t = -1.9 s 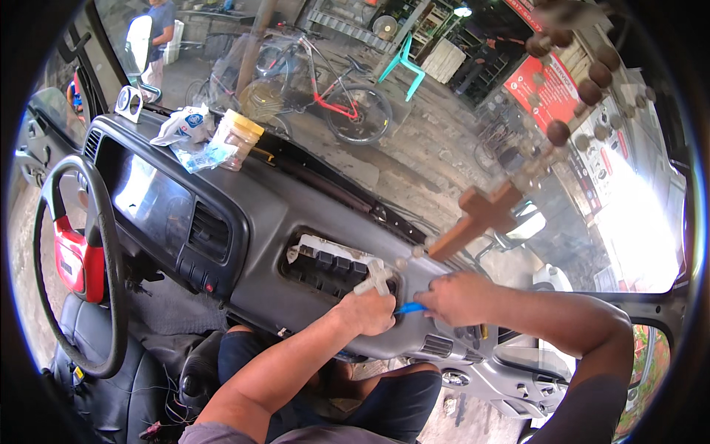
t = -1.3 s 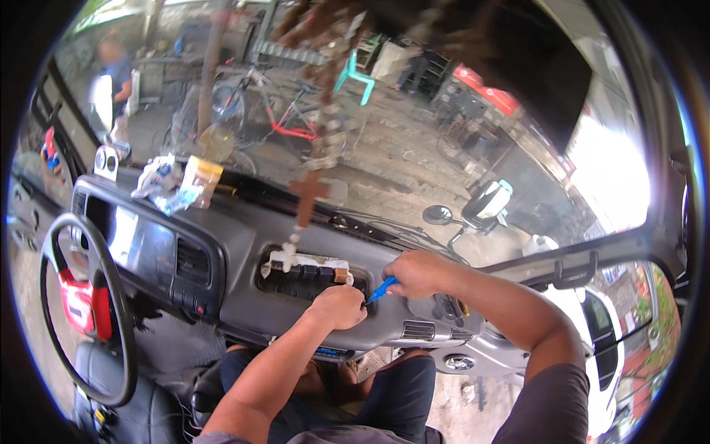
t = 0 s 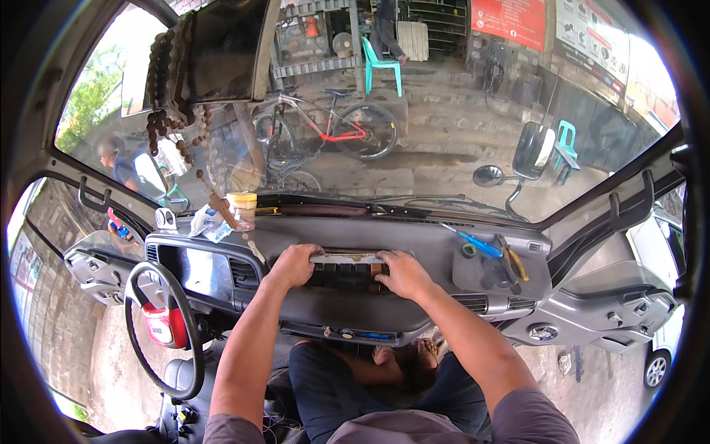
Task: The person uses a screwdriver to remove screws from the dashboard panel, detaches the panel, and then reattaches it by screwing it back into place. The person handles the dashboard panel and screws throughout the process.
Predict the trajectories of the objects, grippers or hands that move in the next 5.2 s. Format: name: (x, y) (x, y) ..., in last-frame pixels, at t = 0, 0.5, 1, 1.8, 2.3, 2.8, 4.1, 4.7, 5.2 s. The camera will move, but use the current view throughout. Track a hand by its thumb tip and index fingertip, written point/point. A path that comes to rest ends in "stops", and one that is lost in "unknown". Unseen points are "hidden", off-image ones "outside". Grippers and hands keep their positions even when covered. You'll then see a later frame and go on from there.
white dashboard panel with black relays: (347, 262) (350, 277) (347, 273) (345, 273) (351, 274) stops
left hand: (310, 263)/(321, 252) (309, 270)/(324, 265) (317, 270)/(320, 256) (317, 267)/(318, 257) (322, 274)/(327, 263) (316, 261)/(314, 255) (318, 271)/(314, 263) (319, 269)/(318, 262) (330, 276)/(331, 267)
right hand: (377, 278)/(379, 256) (383, 283)/(387, 272) (379, 277)/(380, 260) (385, 277)/(385, 272) (382, 277)/(386, 269) stops

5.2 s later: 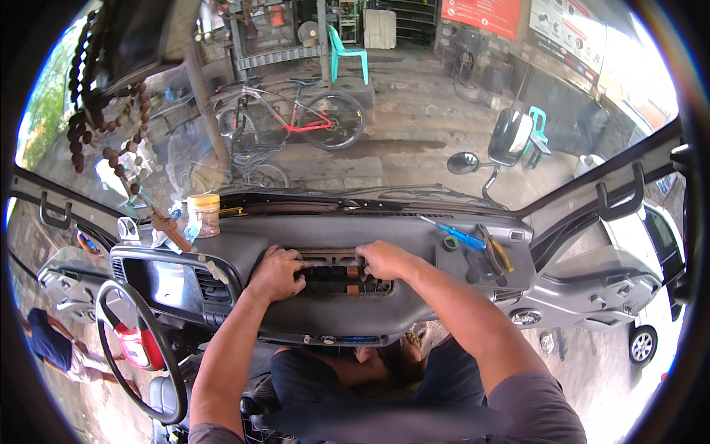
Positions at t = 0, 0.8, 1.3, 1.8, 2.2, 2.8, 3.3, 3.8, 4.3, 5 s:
blue-handled screwdriver: (459, 235) (459, 235) (459, 235) (459, 235) (459, 235) (450, 224) (443, 224) (408, 310) (387, 337) (369, 345)
left hand: (305, 278)/(304, 268) (306, 277)/(306, 270) (308, 274)/(307, 269) (303, 277)/(309, 272) (303, 278)/(309, 271) (297, 272)/(299, 263) (294, 269)/(294, 260) (386, 349)/(379, 326) (374, 363)/(370, 343) (344, 338)/(340, 327)
right hand: (367, 272)/(362, 263) (375, 270)/(372, 270) (369, 273)/(373, 268) (382, 281)/(378, 281) (384, 285)/(381, 283) (468, 234)/(460, 219) (459, 231)/(458, 227) (397, 317)/(408, 315) (374, 349)/(383, 350) (380, 370)/(380, 348)

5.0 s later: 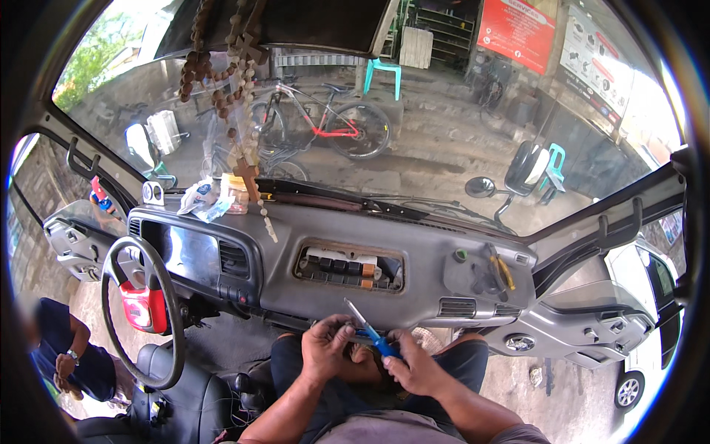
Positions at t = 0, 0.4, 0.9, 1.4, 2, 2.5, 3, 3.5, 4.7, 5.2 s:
blue-handled screwdriver: (375, 336) (391, 336) (399, 334) (413, 313) (403, 248) (402, 251) (403, 249) (403, 249) (389, 243) (382, 246)
left hand: (351, 328)/(349, 318) (338, 328)/(334, 316) (341, 328)/(338, 318) (357, 320)/(356, 307) (376, 277)/(381, 266) (372, 271)/(374, 269) (373, 273)/(375, 267) (374, 272)/(379, 265) (376, 272)/(373, 263) (378, 266)/(375, 260)
right hand: (382, 361)/(385, 341) (404, 347)/(397, 331) (412, 343)/(405, 327) (421, 321)/(428, 293) (403, 247)/(411, 228) (400, 251)/(409, 234) (401, 250)/(409, 233) (403, 249)/(410, 232) (388, 241)/(390, 225) (383, 240)/(388, 221)

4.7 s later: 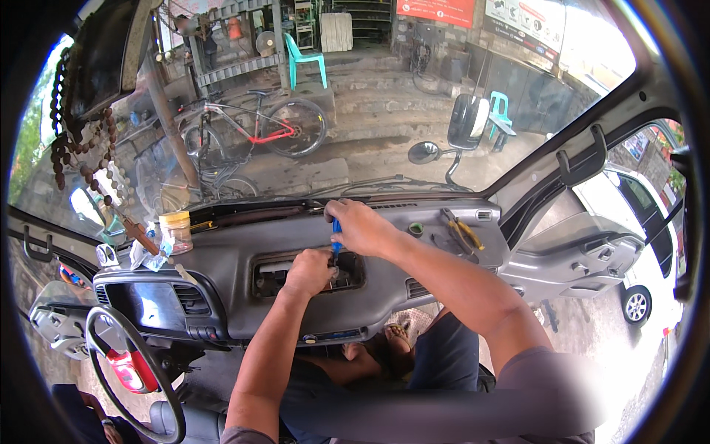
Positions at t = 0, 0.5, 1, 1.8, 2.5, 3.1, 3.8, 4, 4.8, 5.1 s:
right hand: (335, 237)/(332, 220) (329, 237)/(329, 216) (329, 234)/(338, 219) (325, 244)/(327, 223) (329, 235)/(344, 219) (329, 242)/(333, 224) (321, 230)/(331, 210) (335, 237)/(335, 217) (321, 238)/(326, 223) (330, 238)/(329, 219)

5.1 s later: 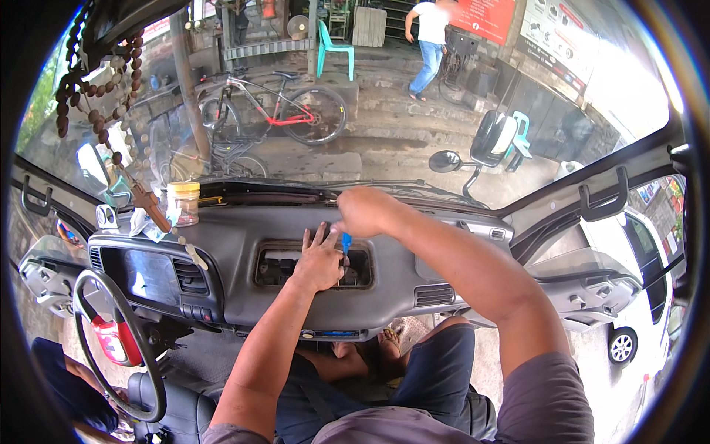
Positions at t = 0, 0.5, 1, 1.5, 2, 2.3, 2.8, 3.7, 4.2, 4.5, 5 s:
blue-handled screwdriver: (345, 239) (346, 233) (344, 240) (343, 231) (403, 264) hidden hidden hidden hidden hidden hidden
white dashboard panel with black relays: (284, 264) (284, 264) (284, 264) (284, 264) (284, 264) (305, 264) (309, 263) (319, 260) stops
left hand: (340, 271)/(340, 264) (340, 270)/(340, 264) (338, 270)/(340, 264) (337, 270)/(339, 263) (339, 269)/(344, 260) (266, 262)/(268, 256) (270, 275)/(269, 275) (314, 272)/(296, 264) (308, 266)/(293, 261) (303, 266)/(285, 250) (304, 266)/(288, 252)
right hand: (345, 233)/(346, 214) (340, 236)/(343, 215) (338, 234)/(346, 219) (336, 222)/(338, 202) (359, 242)/(356, 242) (354, 262)/(351, 259) (354, 262)/(354, 262) (351, 264)/(351, 266) (350, 264)/(350, 265) (351, 264)/(349, 265) (356, 264)/(355, 264)

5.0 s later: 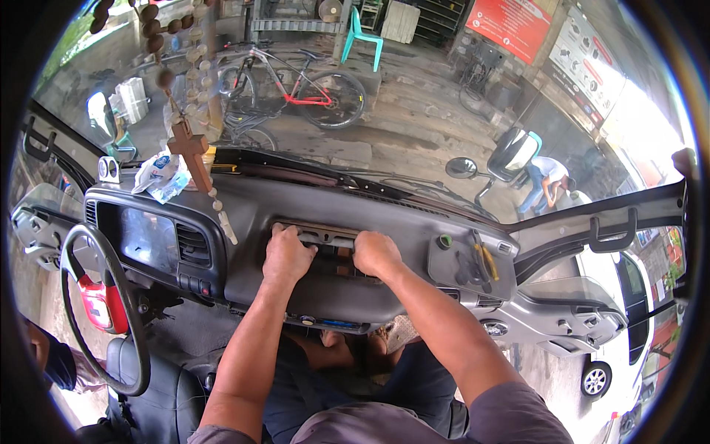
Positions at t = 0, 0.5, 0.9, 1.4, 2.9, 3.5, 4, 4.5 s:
left hand: (313, 249)/(298, 233) (313, 250)/(297, 233) (314, 250)/(298, 233) (313, 250)/(298, 234) (314, 251)/(300, 233) (314, 250)/(300, 232) (312, 250)/(297, 232) (315, 243)/(314, 234)
right hand: (365, 256)/(364, 255) (364, 256)/(363, 257) (364, 253)/(363, 253) (363, 253)/(363, 254) (363, 255)/(365, 252) (363, 255)/(366, 254) (354, 254)/(361, 253) (482, 262)/(491, 252)

